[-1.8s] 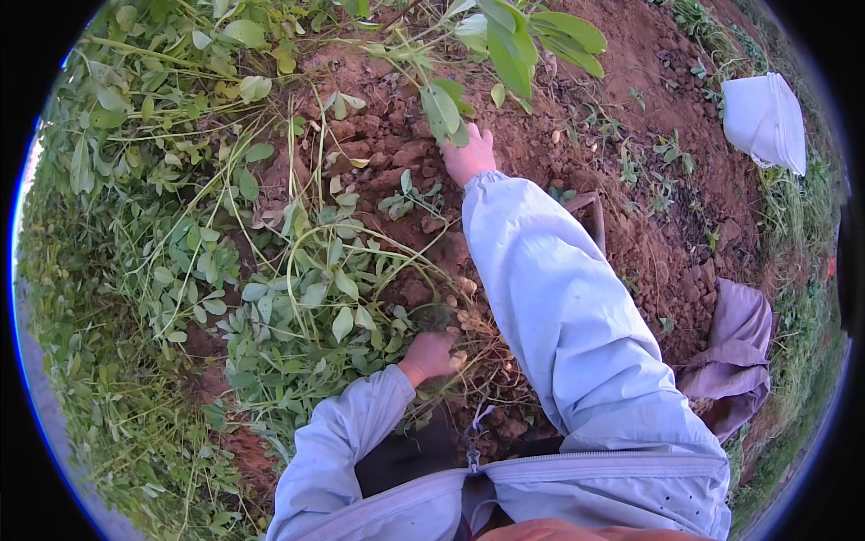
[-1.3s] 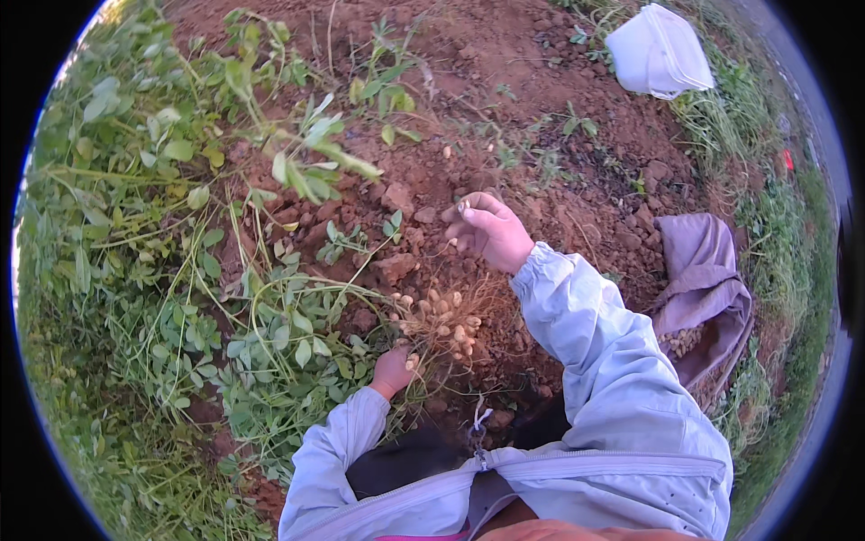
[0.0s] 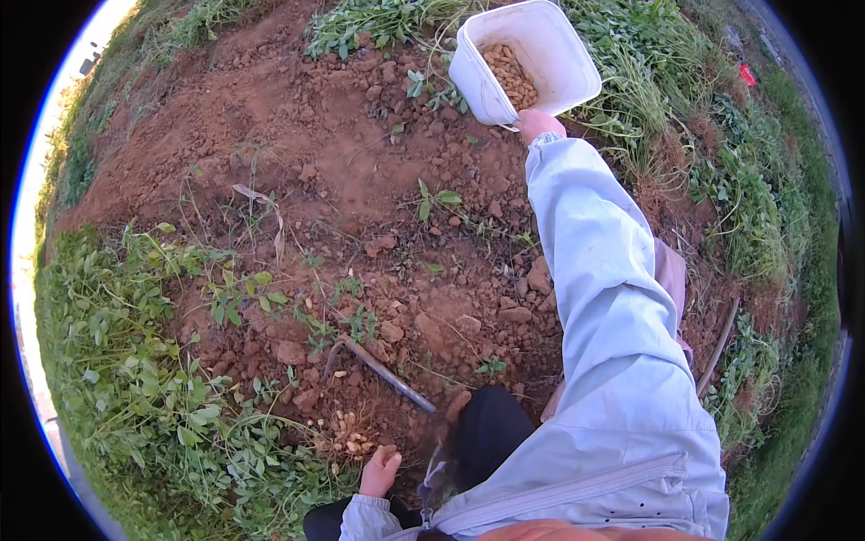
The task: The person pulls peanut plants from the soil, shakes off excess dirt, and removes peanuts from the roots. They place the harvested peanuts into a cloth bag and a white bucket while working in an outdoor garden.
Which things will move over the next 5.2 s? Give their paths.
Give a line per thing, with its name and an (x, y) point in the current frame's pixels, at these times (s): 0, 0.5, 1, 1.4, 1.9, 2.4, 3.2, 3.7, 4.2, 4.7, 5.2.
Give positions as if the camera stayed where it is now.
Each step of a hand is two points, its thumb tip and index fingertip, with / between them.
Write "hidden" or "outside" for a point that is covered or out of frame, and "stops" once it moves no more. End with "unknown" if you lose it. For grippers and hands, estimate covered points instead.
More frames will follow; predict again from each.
white plastic bucket: (522, 62) (485, 280) (582, 448) (624, 493) (649, 459) (644, 472) (564, 385) (468, 213) (426, 223) (423, 247) (423, 247)
left hand: (399, 457)/(394, 449) (352, 380)/(361, 374) (481, 423)/(501, 415) (568, 485)/(582, 492) (601, 476)/(612, 491) (602, 489)/(609, 501) (497, 430)/(499, 405) (397, 433)/(397, 416) (376, 461)/(378, 448) (274, 470)/(274, 459) (359, 453)/(329, 428)
right hand: (518, 122)/(521, 125) (509, 324)/(513, 314) (637, 529)/(644, 520) (693, 449)/(698, 447) (703, 375)/(709, 377) (702, 391)/(709, 393) (612, 491)/(630, 481) (495, 266)/(515, 251) (480, 229)/(474, 228) (485, 352)/(468, 348) (401, 439)/(398, 435)

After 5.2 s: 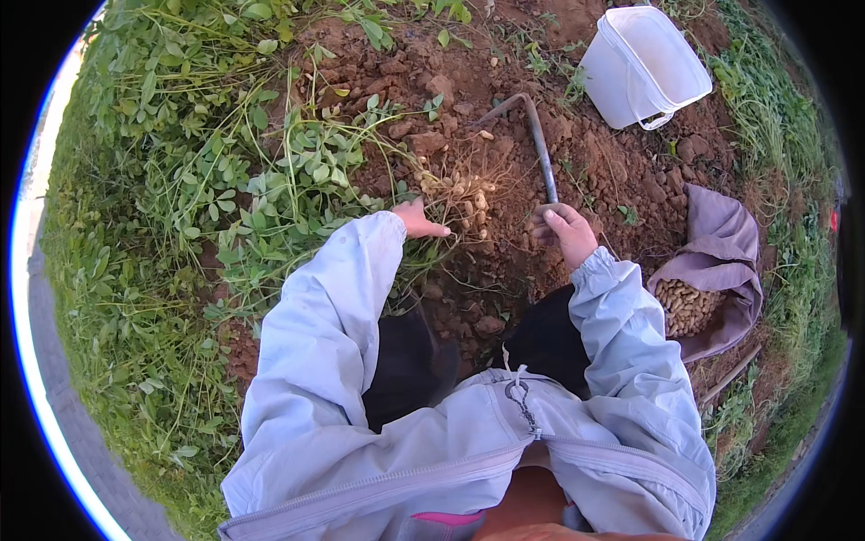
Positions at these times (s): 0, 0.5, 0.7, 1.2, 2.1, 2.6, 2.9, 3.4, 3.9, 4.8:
uprooted peanut plant with pods: (378, 206) (396, 184) (403, 183) (440, 167) (469, 151) (450, 153) (462, 159) (456, 157) (455, 160) (438, 155)
handful of peanut pods: hidden hidden hidden hidden hidden (563, 236) (569, 236) (577, 237) (590, 294) (544, 335)
left hand: (446, 233)/(413, 198) (441, 195)/(432, 183) (437, 180)/(433, 173) (474, 152)/(468, 147) (516, 156)/(509, 154) (502, 148)/(496, 144) (513, 156)/(505, 156) (501, 148)/(486, 145) (498, 149)/(481, 162) (475, 135)/(461, 137)
right hand: (548, 211)/(538, 211) (551, 215)/(541, 213) (550, 200)/(540, 197) (550, 215)/(555, 203) (525, 196)/(530, 197) (566, 222)/(550, 216) (490, 220)/(505, 206) (577, 239)/(567, 237) (600, 297)/(579, 300) (546, 337)/(528, 336)

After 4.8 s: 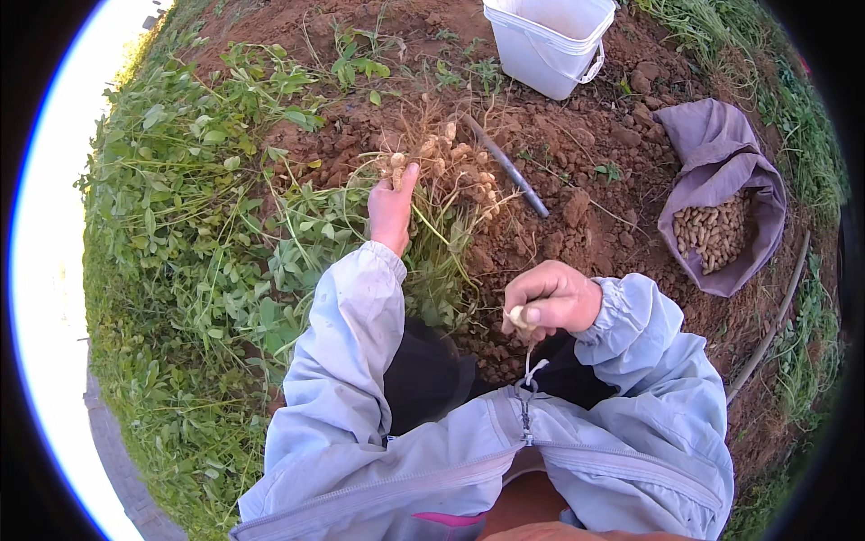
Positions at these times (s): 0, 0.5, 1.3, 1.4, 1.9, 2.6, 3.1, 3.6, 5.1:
uprooted peanut plant with pods: (381, 197) (410, 201) (412, 202) (415, 202) (414, 205) (421, 203) (418, 205) (420, 231) (386, 212)
handful of peanut pods: (522, 318) (484, 201) (489, 200) (492, 204) (524, 208) (577, 211) (713, 225) hidden hidden
left hand: (414, 167)/(410, 175) (462, 195)/(445, 196) (463, 207)/(456, 194) (467, 212)/(459, 201) (468, 204)/(456, 201) (466, 210)/(457, 205) (451, 211)/(448, 206) (480, 240)/(478, 224) (428, 243)/(425, 231)
right hand: (520, 318)/(509, 325) (460, 220)/(482, 200) (476, 205)/(475, 188) (477, 210)/(479, 193) (538, 161)/(486, 160) (625, 164)/(550, 147) (734, 223)/(717, 217) (504, 256)/(507, 170) (548, 267)/(575, 211)

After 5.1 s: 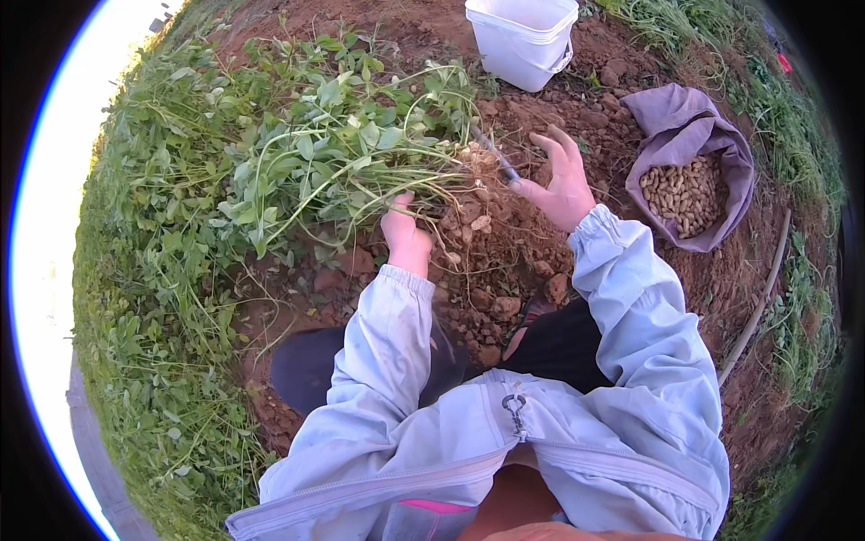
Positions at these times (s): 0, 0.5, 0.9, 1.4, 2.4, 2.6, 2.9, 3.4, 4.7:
uprooted peanut plant with pods: (372, 165) (377, 141) (379, 160) (362, 133) (365, 135) (367, 135) (376, 137) (376, 138) (392, 156)
handful of peanut pods: hidden hidden hidden hidden hidden hidden hidden (440, 268) (488, 216)
left hand: (408, 192)/(406, 185) (457, 166)/(447, 147) (446, 183)/(468, 178) (371, 128)/(399, 113) (343, 150)/(366, 133) (345, 152)/(368, 134) (354, 151)/(378, 134) (367, 148)/(385, 129) (416, 165)/(435, 156)
right hand: (513, 189)/(533, 141) (494, 133)/(498, 109) (454, 165)/(466, 140) (493, 196)/(491, 184) (432, 230)/(442, 200) (420, 227)/(429, 201) (434, 201)/(448, 177) (434, 282)/(447, 278) (473, 233)/(474, 216)

